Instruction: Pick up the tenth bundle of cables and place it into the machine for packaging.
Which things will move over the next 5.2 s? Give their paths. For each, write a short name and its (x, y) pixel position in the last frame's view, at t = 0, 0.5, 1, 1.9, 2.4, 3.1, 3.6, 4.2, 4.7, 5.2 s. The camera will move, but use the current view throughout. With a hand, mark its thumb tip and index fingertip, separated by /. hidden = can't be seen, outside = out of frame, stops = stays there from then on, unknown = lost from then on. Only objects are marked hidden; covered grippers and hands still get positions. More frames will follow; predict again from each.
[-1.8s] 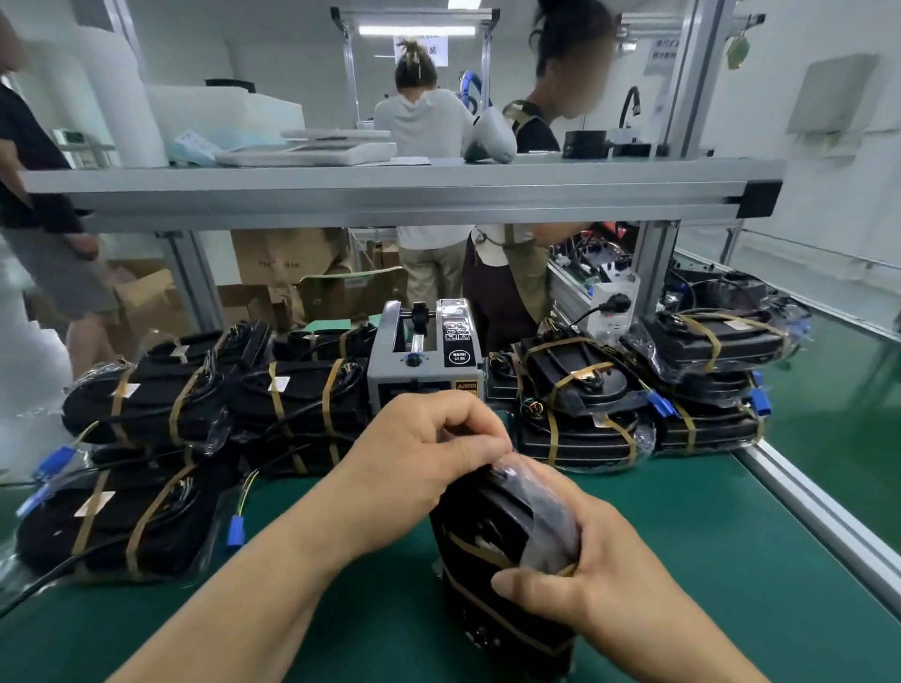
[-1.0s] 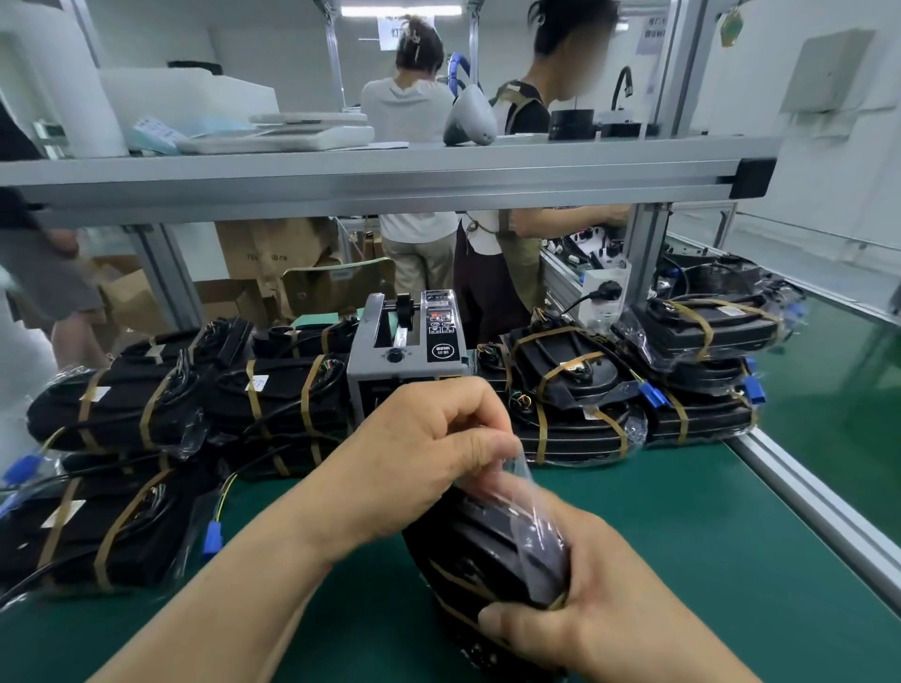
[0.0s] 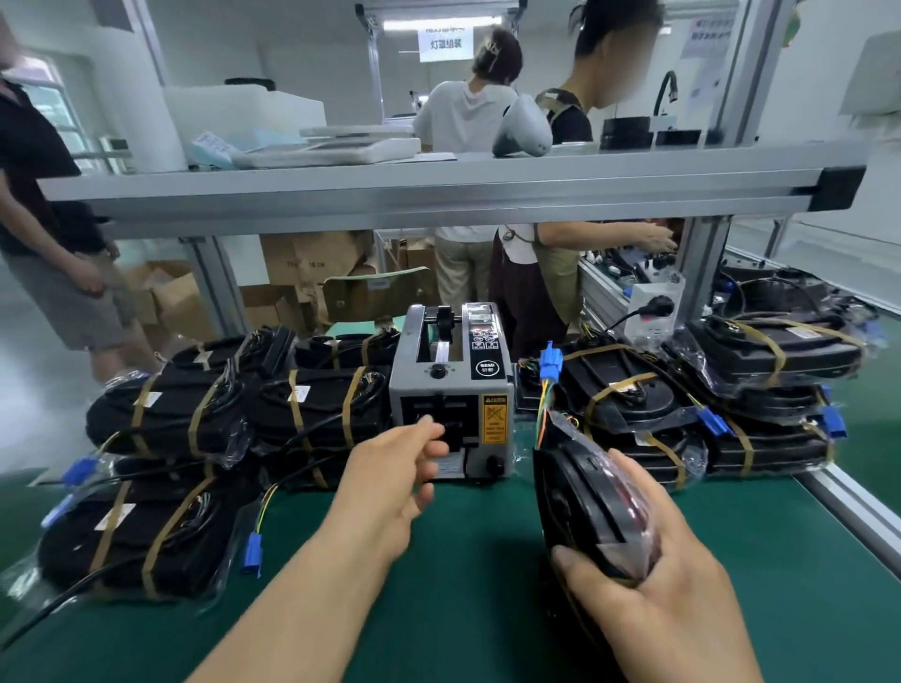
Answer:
black plastic-wrapped cable bundle with tan straps and blue connector: (588, 528) (599, 529) (582, 538) (590, 551) (589, 551) (591, 550) (591, 552) (589, 554) (593, 559) (584, 555)
left hand: (433, 418)/(448, 426) (438, 412)/(438, 422) (486, 437)/(470, 449) (578, 473)/(565, 491) (576, 469)/(562, 485) (581, 475)/(567, 483) (581, 478)/(562, 482) (583, 481)/(568, 478) (604, 494)/(576, 460) (536, 469)/(548, 490)
right hand: (547, 567)/(593, 456) (558, 561)/(604, 454) (551, 593)/(572, 469) (557, 596)/(562, 472) (558, 597)/(562, 475) (561, 596)/(564, 473) (558, 598)/(563, 475) (554, 601)/(559, 477) stops

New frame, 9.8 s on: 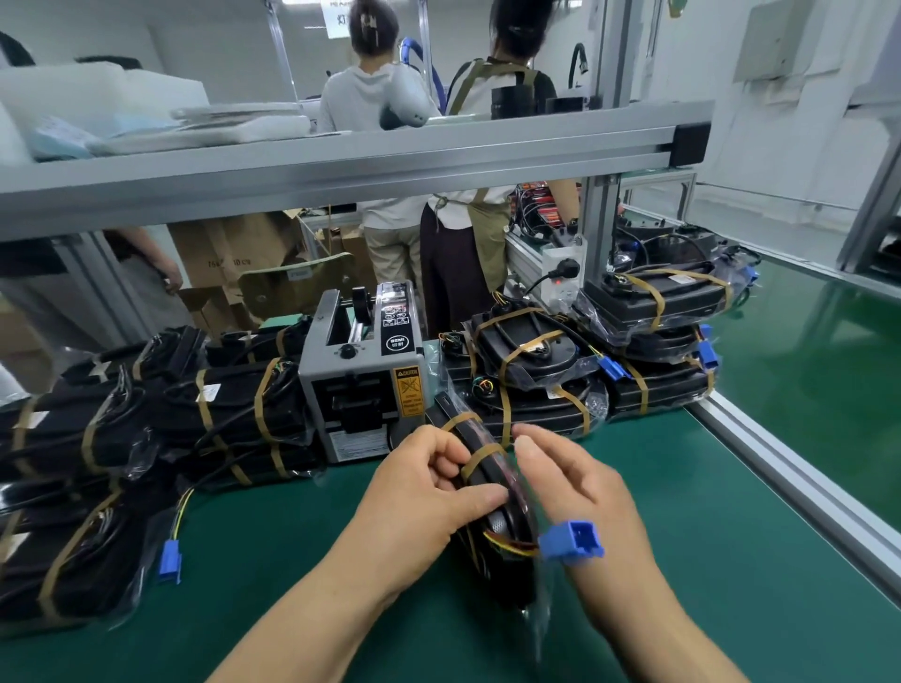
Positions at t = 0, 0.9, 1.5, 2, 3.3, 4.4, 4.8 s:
black plastic-wrapped cable bundle with tan straps and blue connector: hidden (480, 506) (485, 524) (486, 529) (484, 534) (449, 504) (463, 492)

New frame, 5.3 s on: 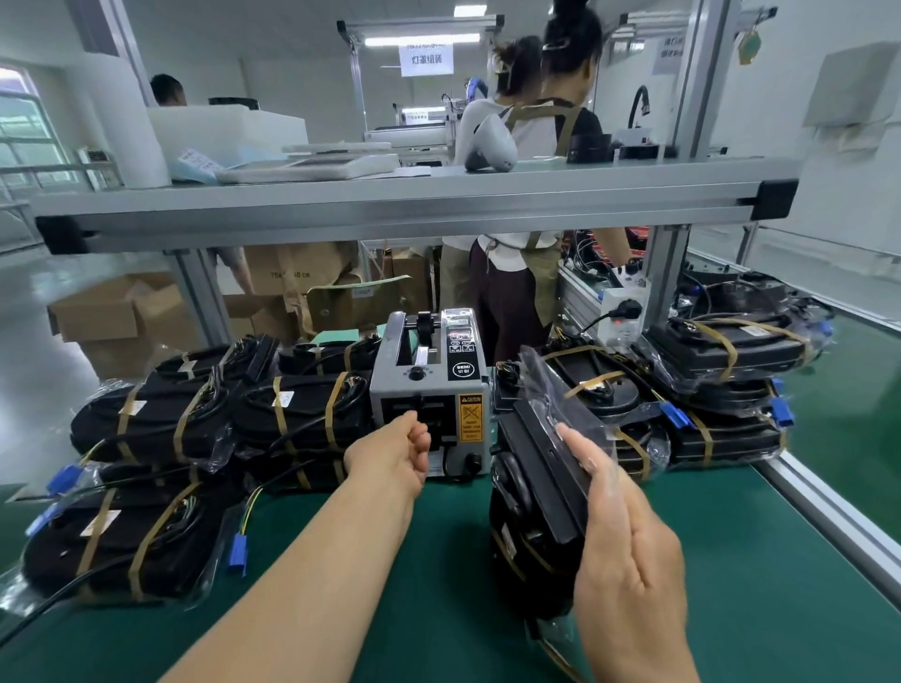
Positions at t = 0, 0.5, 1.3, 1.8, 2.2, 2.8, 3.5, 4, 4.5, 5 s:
black plastic-wrapped cable bundle with tan straps and blue connector: (539, 507) (556, 514) (540, 517) (544, 518) (542, 518) (550, 519) (540, 504) (539, 550) (542, 560) (548, 563)
left hand: (415, 415)/(420, 423) (479, 425)/(464, 441) (531, 461)/(530, 480) (545, 467)/(534, 476) (536, 464)/(527, 476) (568, 494)/(524, 449) (541, 477)/(543, 427) (538, 627)/(540, 551) (546, 643)/(540, 565) (405, 421)/(412, 430)
right hand: (614, 477)/(561, 423) (641, 476)/(573, 435) (612, 483)/(547, 450) (619, 483)/(557, 438) (610, 484)/(549, 448) (622, 486)/(556, 453) (598, 492)/(549, 450) (544, 605)/(575, 527) (608, 570)/(573, 537) (588, 579)/(580, 533)

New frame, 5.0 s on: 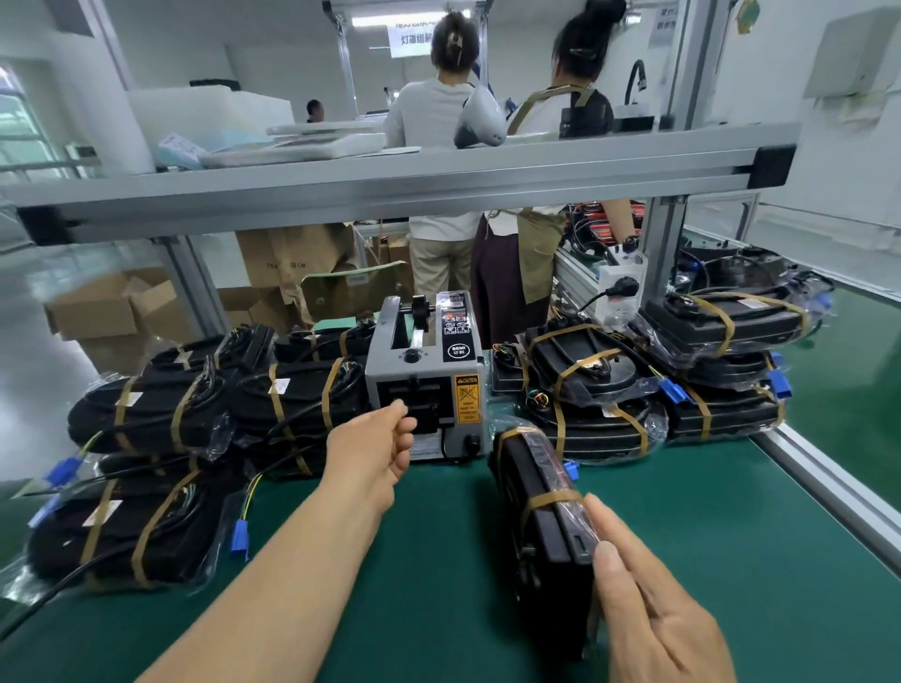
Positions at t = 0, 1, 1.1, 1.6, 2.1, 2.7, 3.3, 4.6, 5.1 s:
black plastic-wrapped cable bundle with tan straps and blue connector: (545, 535) (550, 537) (551, 537) (552, 537) (558, 551) (564, 556) (565, 549) (548, 534) (547, 524)
left hand: (401, 403)/(409, 412) (416, 402)/(416, 407) (418, 398)/(416, 397) (527, 484)/(510, 495) (578, 534)/(565, 543) (581, 535)/(568, 545) (573, 528)/(554, 513) (584, 549)/(539, 532) (397, 409)/(406, 415)
right hand: (585, 550)/(575, 505) (611, 558)/(588, 488) (612, 560)/(586, 490) (589, 545)/(577, 501) (621, 547)/(572, 498) (609, 540)/(567, 504) (618, 549)/(570, 501) (531, 425)/(549, 440) (537, 412)/(550, 445)

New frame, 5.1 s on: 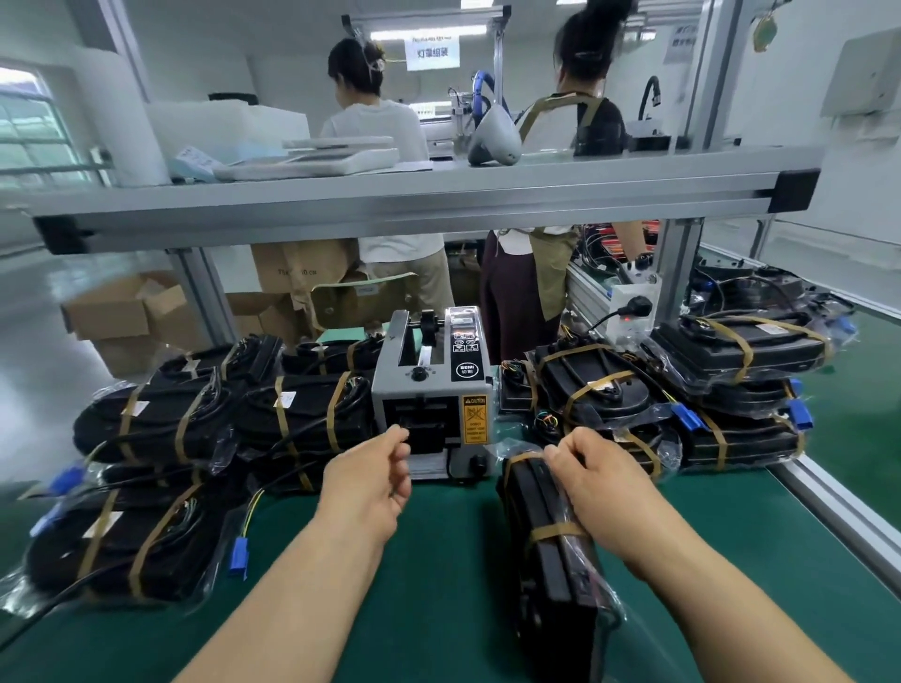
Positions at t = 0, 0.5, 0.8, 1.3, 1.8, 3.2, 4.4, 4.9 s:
black plastic-wrapped cable bundle with tan straps and blue connector: (555, 556) (554, 555) (553, 565) (550, 566) (552, 567) (545, 571) (119, 472) (113, 490)
left hand: (403, 428)/(411, 435) (420, 418)/(415, 421) (492, 442)/(492, 455) (537, 456)/(528, 464) (541, 457)/(530, 467) (555, 457)/(533, 443) (3, 424)/(65, 454) outside/(27, 481)
right hand: (547, 438)/(559, 473) (548, 437)/(559, 473) (547, 437)/(556, 470) (541, 441)/(551, 470) (540, 443)/(553, 471) (491, 601)/(515, 465) (178, 442)/(214, 399) (182, 456)/(202, 423)

